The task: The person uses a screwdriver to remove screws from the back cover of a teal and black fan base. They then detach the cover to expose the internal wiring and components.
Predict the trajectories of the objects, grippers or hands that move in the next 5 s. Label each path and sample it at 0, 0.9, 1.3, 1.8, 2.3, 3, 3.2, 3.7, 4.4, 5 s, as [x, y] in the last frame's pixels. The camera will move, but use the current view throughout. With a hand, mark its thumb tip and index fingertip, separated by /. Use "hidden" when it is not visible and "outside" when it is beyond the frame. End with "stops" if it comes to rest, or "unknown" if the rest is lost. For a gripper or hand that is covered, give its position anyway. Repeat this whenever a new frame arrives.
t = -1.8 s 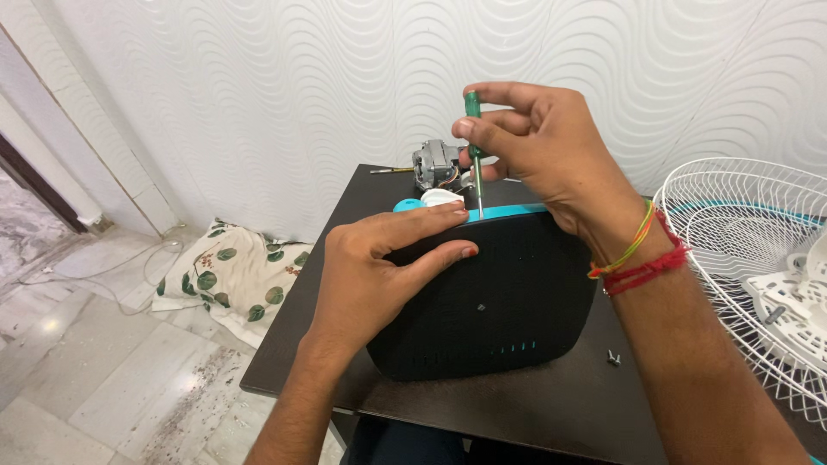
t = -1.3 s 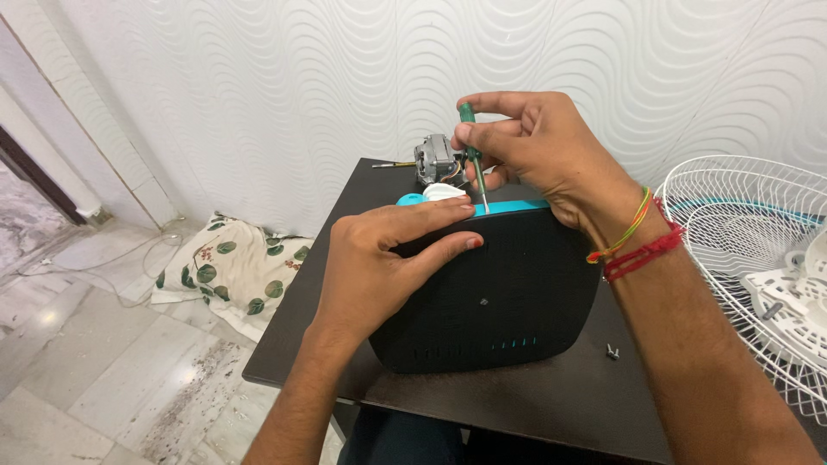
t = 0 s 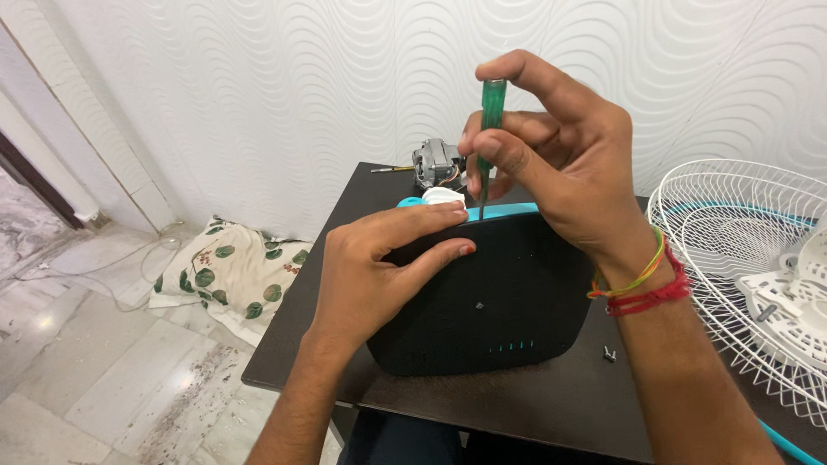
green screwdriver: [488, 139] [469, 148] [467, 136] [477, 139] [473, 132] [458, 140] [468, 134] [485, 130] [471, 133] [477, 140]
teal fan base with motor: [496, 212] [499, 214] [499, 214] [497, 215] [495, 214] [496, 215] [496, 214] [496, 214] [446, 220] [449, 223]
left hand: [466, 253]/[462, 217] [469, 251]/[463, 220] [468, 251]/[464, 222] [463, 249]/[462, 222] [462, 249]/[459, 220] [466, 250]/[463, 225] [465, 250]/[464, 226] [466, 249]/[463, 226] [459, 254]/[428, 228] [454, 287]/[391, 213]
right hand: [483, 138]/[481, 60] [461, 137]/[456, 103] [464, 126]/[455, 83] [471, 124]/[467, 82] [466, 134]/[460, 58] [451, 130]/[442, 85] [462, 126]/[452, 77] [478, 125]/[479, 64] [463, 136]/[460, 62] [466, 129]/[463, 89]

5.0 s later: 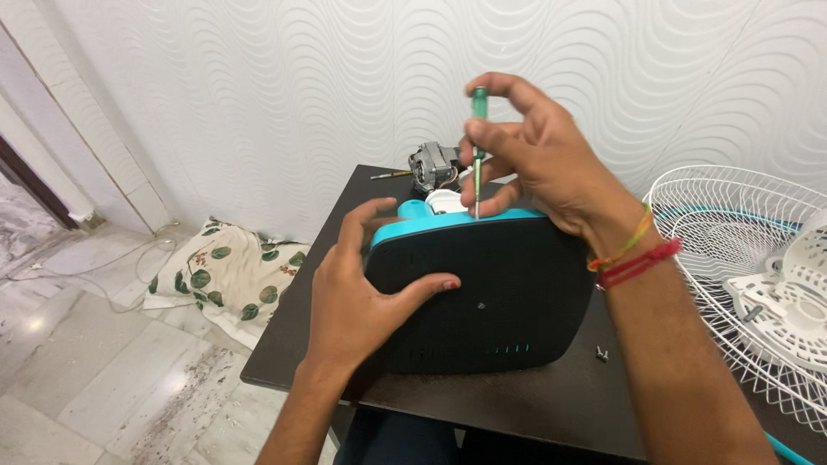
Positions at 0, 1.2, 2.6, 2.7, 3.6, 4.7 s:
green screwdriver: [479, 139] [379, 173] [410, 182] [407, 179] [609, 142] [645, 317]
black vented base cover: [478, 300] [495, 298] [508, 301] [508, 299] [496, 295] [488, 289]
teal fan base with motor: [452, 221] [452, 231] [448, 245] [450, 245] [483, 222] [475, 208]
left hand: [456, 283]/[395, 210] [457, 302]/[407, 219] [473, 312]/[421, 227] [473, 310]/[422, 225] [453, 295]/[419, 235] [444, 285]/[411, 231]
right hand: [469, 129]/[467, 89] [363, 164]/[349, 130] [400, 196]/[385, 138] [395, 191]/[379, 132] [611, 122]/[622, 87] [638, 305]/[647, 295]

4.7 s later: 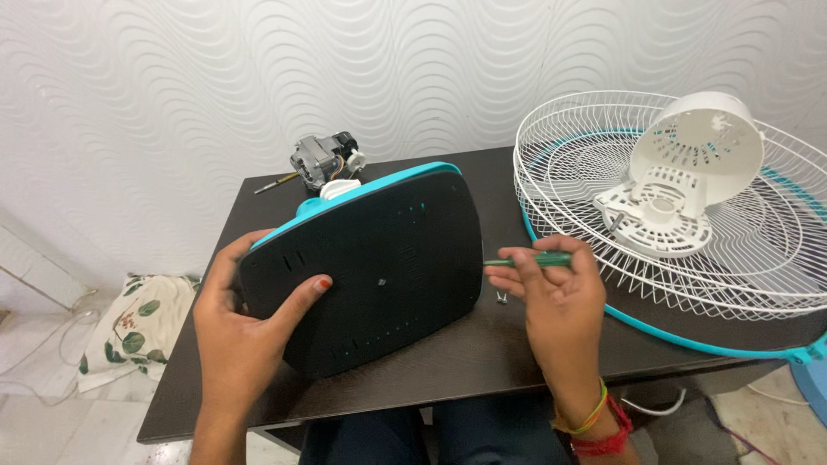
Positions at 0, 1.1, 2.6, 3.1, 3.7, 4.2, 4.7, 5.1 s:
green screwdriver: [532, 261] [520, 291] [608, 370] [681, 379] hidden hidden hidden hidden
black vented base cover: [375, 275] [371, 304] [485, 422] [520, 407] [521, 379] [561, 352] [702, 321] [721, 302]
teal fan base with motor: [355, 196] [350, 212] [373, 268] stops
left hand: [325, 284]/[281, 238] [315, 292]/[248, 240] outside outside outside/[415, 454] [457, 425]/[477, 401] [583, 376]/[614, 349] [593, 337]/[631, 314]
right hand: [523, 252]/[532, 240] [504, 284]/[509, 269] [570, 413]/[580, 349] [653, 419]/[636, 341] [706, 370]/[685, 356] [763, 389]/[752, 381] [747, 385]/[739, 383] [743, 380]/[738, 381]

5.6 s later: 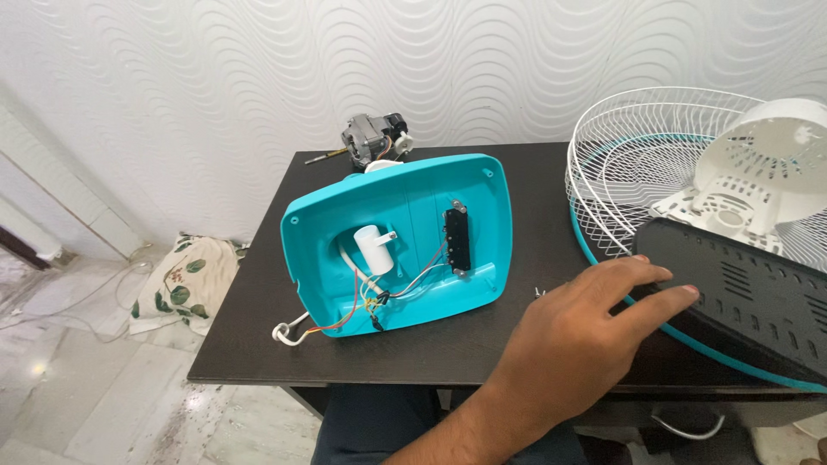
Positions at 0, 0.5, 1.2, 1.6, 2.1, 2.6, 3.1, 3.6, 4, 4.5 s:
green screwdriver: hidden hidden hidden hidden hidden hidden [793, 408] [533, 338] [505, 319] [497, 330]
black vented base cover: [756, 297] [734, 302] [767, 295] [771, 308] [767, 306] [759, 293] [744, 275] stops
thin red wire: [350, 313] [350, 313] [350, 313] [350, 313] [350, 313] [354, 293] [370, 293] [403, 296] [413, 295] [409, 321]
left hand: [638, 311]/[683, 291] [633, 322]/[658, 307] [674, 350]/[703, 340] [587, 401]/[608, 389] [372, 340]/[351, 318] [355, 324]/[347, 306] [360, 315]/[351, 288] [382, 309]/[381, 289] [398, 311]/[396, 304] [390, 327]/[394, 310]
right hand: [777, 396]/[771, 400] [772, 394]/[765, 400] [767, 385]/[761, 395] [763, 386]/[756, 399] [761, 377]/[755, 393] [752, 366]/[749, 386] [718, 370]/[730, 397] [464, 342]/[479, 301] [448, 302]/[448, 290] [458, 319]/[450, 332]

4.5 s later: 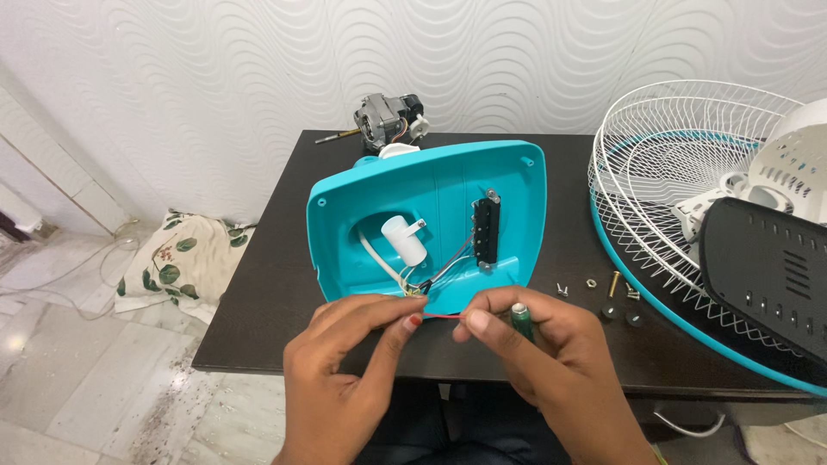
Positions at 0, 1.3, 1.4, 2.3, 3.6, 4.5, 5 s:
green screwdriver: [523, 327] [521, 296] [527, 299] [554, 327] [561, 345] [551, 343] [551, 349]
white power cord: hidden [296, 292] [303, 289] [275, 292] stops
thin red wire: [439, 316] [433, 287] [439, 293] [461, 320] [482, 319] [481, 324] [482, 329]
left hand: [412, 321]/[417, 303] [283, 313]/[300, 283] [296, 321]/[313, 296] [448, 357]/[429, 321] [465, 322]/[468, 323] [468, 333]/[464, 325] [466, 338]/[465, 328]
right hand: [483, 314]/[472, 327] [484, 282]/[472, 296] [493, 287]/[480, 302] [507, 302]/[498, 317] [501, 330]/[499, 316] [498, 335]/[496, 325] [498, 346]/[500, 337]

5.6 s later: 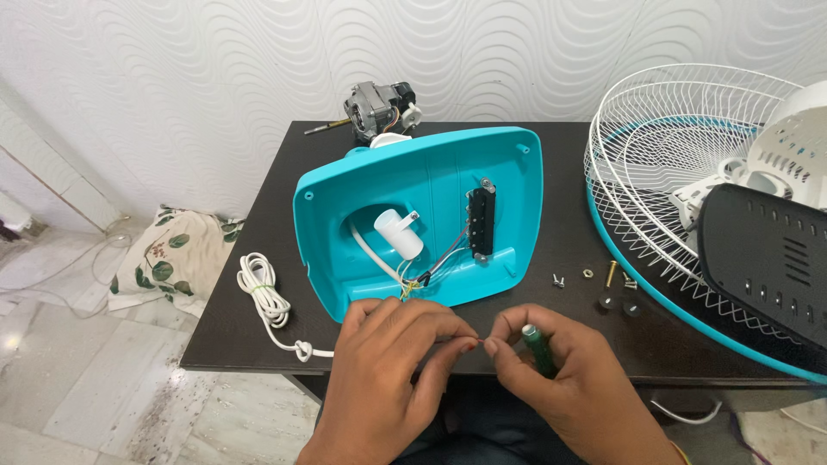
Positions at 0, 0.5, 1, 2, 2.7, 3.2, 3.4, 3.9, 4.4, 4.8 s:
green screwdriver: [540, 351] [538, 345] [530, 335] [529, 338] [528, 347] [531, 348] [535, 344] [540, 345] [535, 351] [534, 352]
thin red wire: [481, 340] [474, 332] [469, 324] [471, 331] [468, 333] [468, 329] [471, 328] [482, 327] [474, 331] [475, 331]
left hand: [462, 345]/[462, 345] [456, 343]/[454, 333] [455, 330]/[456, 320] [464, 346]/[453, 339] [463, 348]/[448, 342] [448, 329]/[451, 331] [451, 326]/[454, 329] [470, 333]/[471, 331] [460, 328]/[462, 335] [463, 327]/[456, 336]
right hand: [488, 357]/[495, 353] [488, 338]/[489, 338] [483, 331]/[480, 337] [487, 326]/[479, 336] [482, 344]/[481, 340] [487, 332]/[480, 339] [492, 329]/[483, 335] [498, 326]/[485, 332] [490, 329]/[482, 335] [487, 328]/[482, 336]

